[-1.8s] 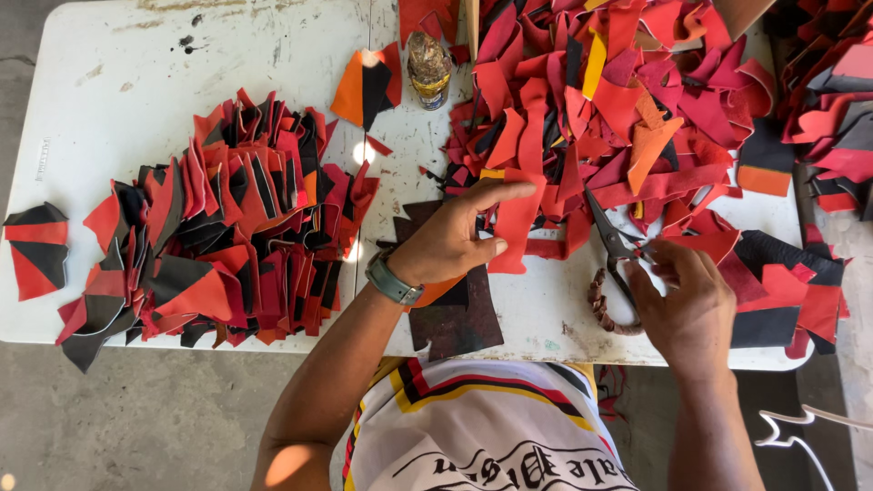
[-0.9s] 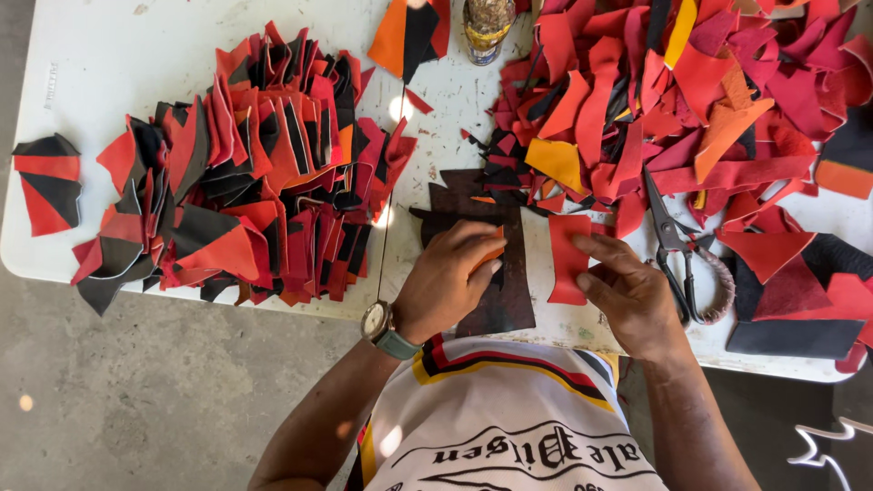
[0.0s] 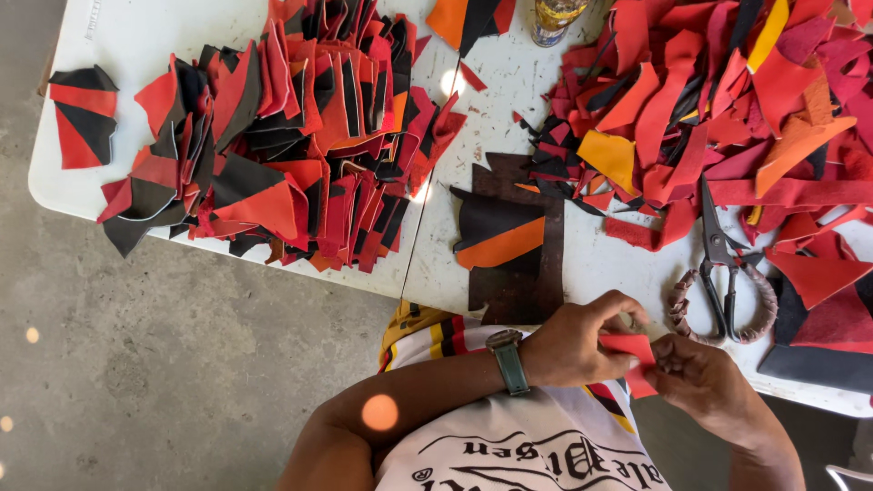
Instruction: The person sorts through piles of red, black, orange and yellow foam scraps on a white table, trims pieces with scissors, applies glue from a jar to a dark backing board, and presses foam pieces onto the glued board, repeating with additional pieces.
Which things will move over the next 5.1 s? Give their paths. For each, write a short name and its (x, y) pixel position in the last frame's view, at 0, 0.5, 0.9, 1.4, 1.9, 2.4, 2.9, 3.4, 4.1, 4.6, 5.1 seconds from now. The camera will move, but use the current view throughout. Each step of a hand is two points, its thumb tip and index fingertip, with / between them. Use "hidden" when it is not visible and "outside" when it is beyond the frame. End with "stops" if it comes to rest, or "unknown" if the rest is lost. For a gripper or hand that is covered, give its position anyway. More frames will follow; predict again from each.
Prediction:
scissors with wrapped handles: (718, 254) (718, 254) (718, 254) (718, 254) (718, 254) (718, 254) (713, 266) (709, 270) (686, 269) (705, 259) (698, 265)
red rectangular foam strip: (632, 360) (625, 331) (614, 286) (604, 263) (608, 301) (627, 288) (643, 146) (699, 109) (714, 121) (724, 168) (723, 180)
left hand: (630, 360)/(637, 317) (605, 362)/(606, 319) (594, 302)/(620, 278) (615, 257)/(613, 210) (574, 294)/(586, 260) (602, 311)/(612, 302) (634, 176)/(664, 135) (693, 150)/(722, 93) (709, 155)/(742, 97) (712, 194)/(771, 137) (710, 204)/(772, 145)
right hand: (651, 375)/(648, 355) (648, 303)/(663, 265) (642, 252)/(650, 219) (605, 297)/(617, 264) (641, 301)/(643, 249) (650, 273)/(667, 249) (669, 307)/(682, 309) (631, 275)/(632, 285) (622, 265)/(622, 286) (638, 249)/(635, 255) (641, 248)/(631, 270)

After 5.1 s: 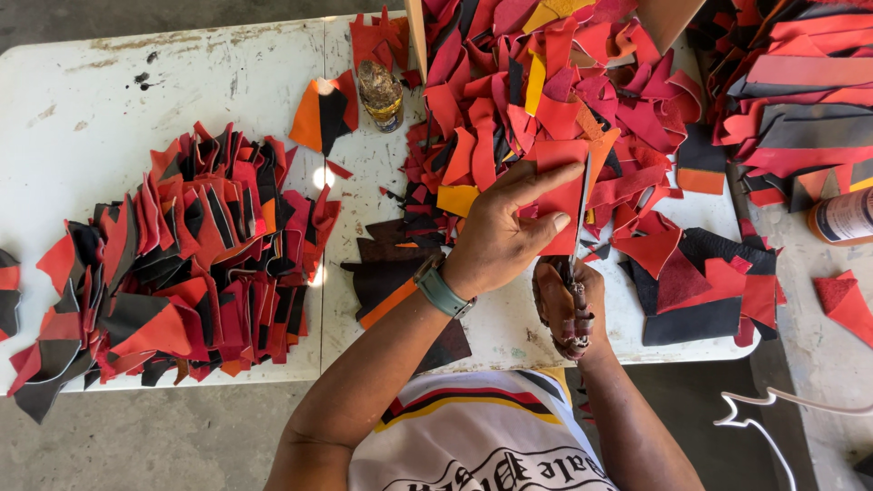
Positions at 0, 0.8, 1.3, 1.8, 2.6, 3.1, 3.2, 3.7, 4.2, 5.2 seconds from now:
scissors with wrapped handles: (573, 269) (562, 250) (559, 240) stops
red rectangular foam strip: (558, 196) (517, 243) (493, 301) (477, 256) (473, 288) (479, 296) (479, 294) (473, 294) (470, 285) (484, 254)
black foam piece with orange stripe: (386, 300) (386, 300) (386, 300) (386, 300) (405, 285) (413, 284) (412, 284) (415, 285) (409, 281) (401, 302)
left hand: (560, 218)/(576, 162) (514, 264)/(522, 191) (469, 249)/(493, 211) (447, 239)/(458, 212) (451, 323)/(455, 297) (441, 332)/(466, 300) (439, 331)/(466, 298) (467, 332)/(466, 301) (456, 328)/(461, 290) (413, 304)/(384, 280)
right hand: (540, 267)/(541, 288) (561, 277)/(583, 265) (510, 310)/(510, 274) (491, 277)/(496, 257) (489, 291)/(462, 270) (492, 307)/(474, 266) (486, 293)/(472, 260) (485, 321)/(470, 265) (486, 313)/(471, 256) (493, 271)/(486, 244)

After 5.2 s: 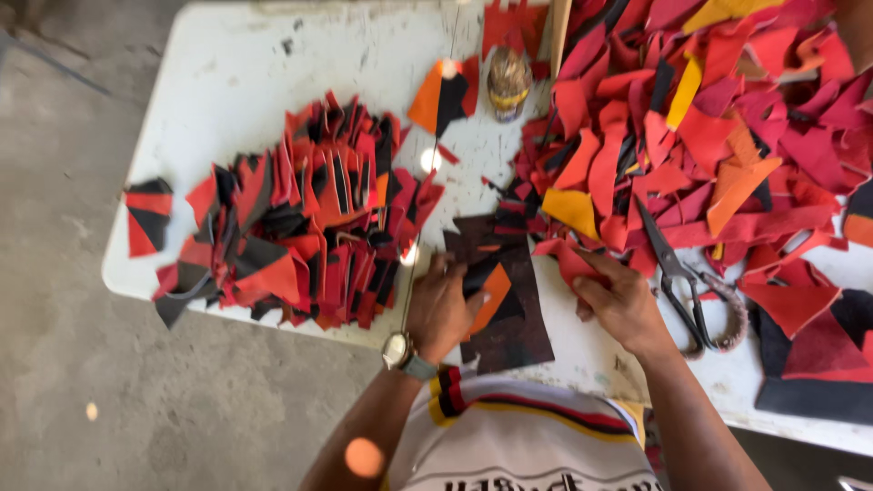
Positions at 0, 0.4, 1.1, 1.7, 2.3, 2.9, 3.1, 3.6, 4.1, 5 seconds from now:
red rectangular foam strip: (570, 262) (551, 227) (560, 247) (548, 252) (546, 251) (580, 265) (588, 265) (315, 231) hidden hidden
black foam piece with orange stripe: (487, 296) (507, 283) (530, 268) (540, 285) (553, 285) (577, 295) (587, 299) (272, 284) (301, 254) (253, 259)
left hand: (487, 298)/(463, 268) (485, 279)/(486, 253) (521, 242)/(519, 221) (540, 278)/(534, 245) (549, 272)/(541, 243) (567, 274)/(561, 264) (579, 272)/(575, 261) (302, 251)/(303, 227) (310, 222)/(305, 188) (457, 105)/(436, 80)
right hand: (578, 282)/(574, 251) (555, 249)/(549, 222) (561, 272)/(548, 239) (554, 283)/(559, 250) (571, 279)/(574, 251) (602, 276)/(606, 257) (618, 276)/(624, 262) (629, 270)/(643, 238) (605, 290)/(606, 272) (612, 339)/(620, 314)

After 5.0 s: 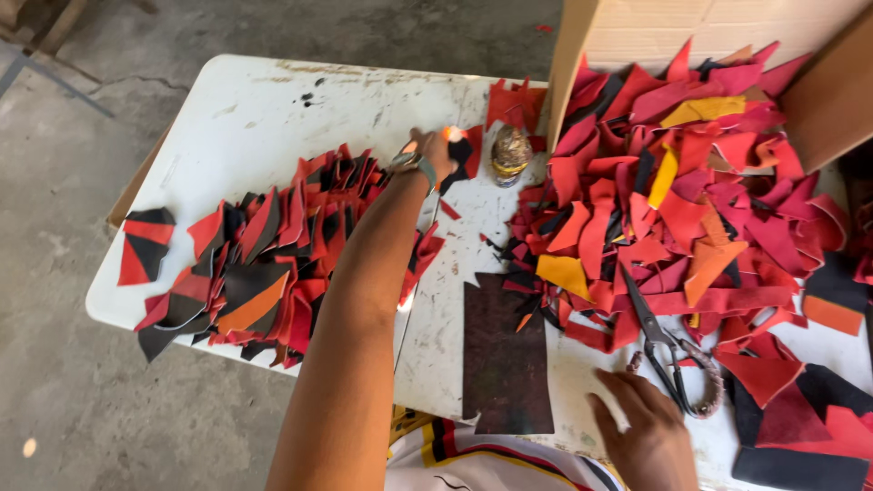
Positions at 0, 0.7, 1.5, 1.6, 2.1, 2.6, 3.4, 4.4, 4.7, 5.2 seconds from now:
scissors with wrapped handles: (656, 336) (685, 347) (704, 386) (703, 385) (697, 390) (627, 369) (623, 363) (668, 385) (660, 381) (654, 375)
half-orange, half-black foam piece: (436, 158) (504, 332) (511, 334) (510, 335) (506, 328) (577, 310) (576, 312) (502, 334) (493, 329) (495, 329)
left hand: (455, 162)/(436, 138) (505, 324)/(510, 310) (506, 320)/(512, 309) (506, 319)/(511, 309) (504, 322)/(502, 309) (574, 302)/(604, 296) (579, 300)/(616, 297) (521, 332)/(529, 313) (506, 320)/(511, 308) (507, 313)/(508, 300)
right hand: (596, 399)/(604, 374) (678, 391)/(697, 381) (658, 402)/(665, 412) (659, 401)/(665, 410) (652, 411)/(654, 401) (597, 386)/(605, 385) (591, 376)/(602, 403) (648, 403)/(681, 411) (660, 419)/(697, 397) (668, 415)/(686, 418)

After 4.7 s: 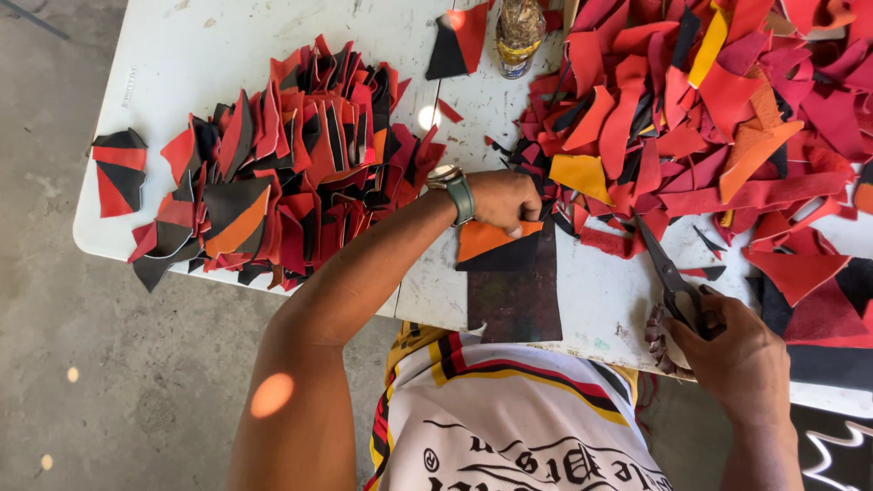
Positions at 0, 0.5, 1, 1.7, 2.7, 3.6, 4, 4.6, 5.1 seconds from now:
half-orange, half-black foam piece: (501, 245) (500, 244) (501, 259) (503, 276) (501, 257) (497, 239) stops
angular red foam scrap: hidden hidden hidden hidden hidden (695, 103) (695, 103) (702, 97) (698, 131)
left hand: (514, 236)/(519, 223) (515, 228)/(516, 215) (519, 247)/(515, 232) (516, 261)/(515, 246) (515, 244)/(517, 213) (507, 293)/(510, 263) (504, 290)/(509, 262) (510, 296)/(514, 267) (513, 296)/(518, 266)
right hand: (670, 324)/(710, 301) (679, 319)/(698, 321) (599, 336)/(608, 342) (525, 183)/(523, 171) (533, 334)/(543, 308) (689, 154)/(697, 145) (763, 145)/(778, 136) (660, 153)/(634, 141) (716, 150)/(713, 142)

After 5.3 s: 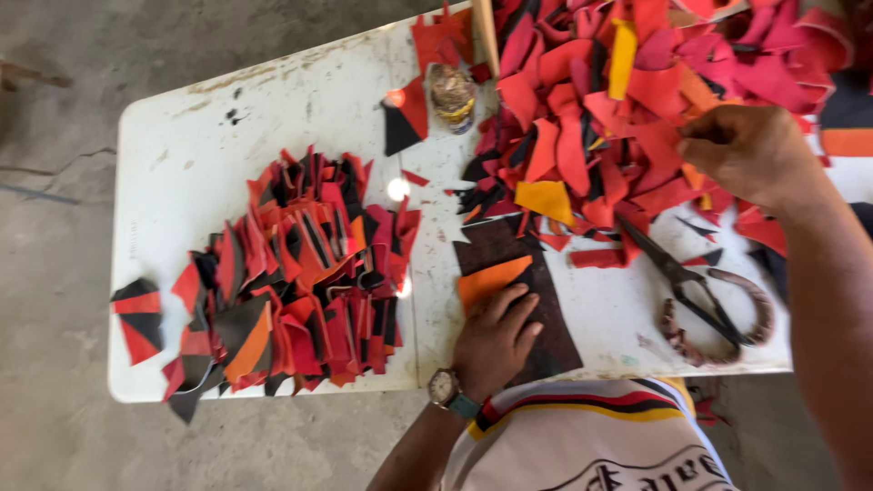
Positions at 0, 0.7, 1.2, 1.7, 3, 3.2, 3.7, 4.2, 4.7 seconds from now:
yellow trapezoid foam scrap: (544, 199) (592, 116) (624, 187) stops
pointed red foam scrap: hidden hidden hidden hidden (551, 71) (571, 101) (560, 85) hidden hidden
right hand: (687, 148)/(693, 137) (607, 138)/(602, 111) (610, 167)/(595, 152) (638, 89)/(640, 75) (561, 69)/(575, 76) (582, 106)/(589, 100) (592, 101)/(596, 89) (631, 18)/(644, 9) (498, 169)/(495, 138)

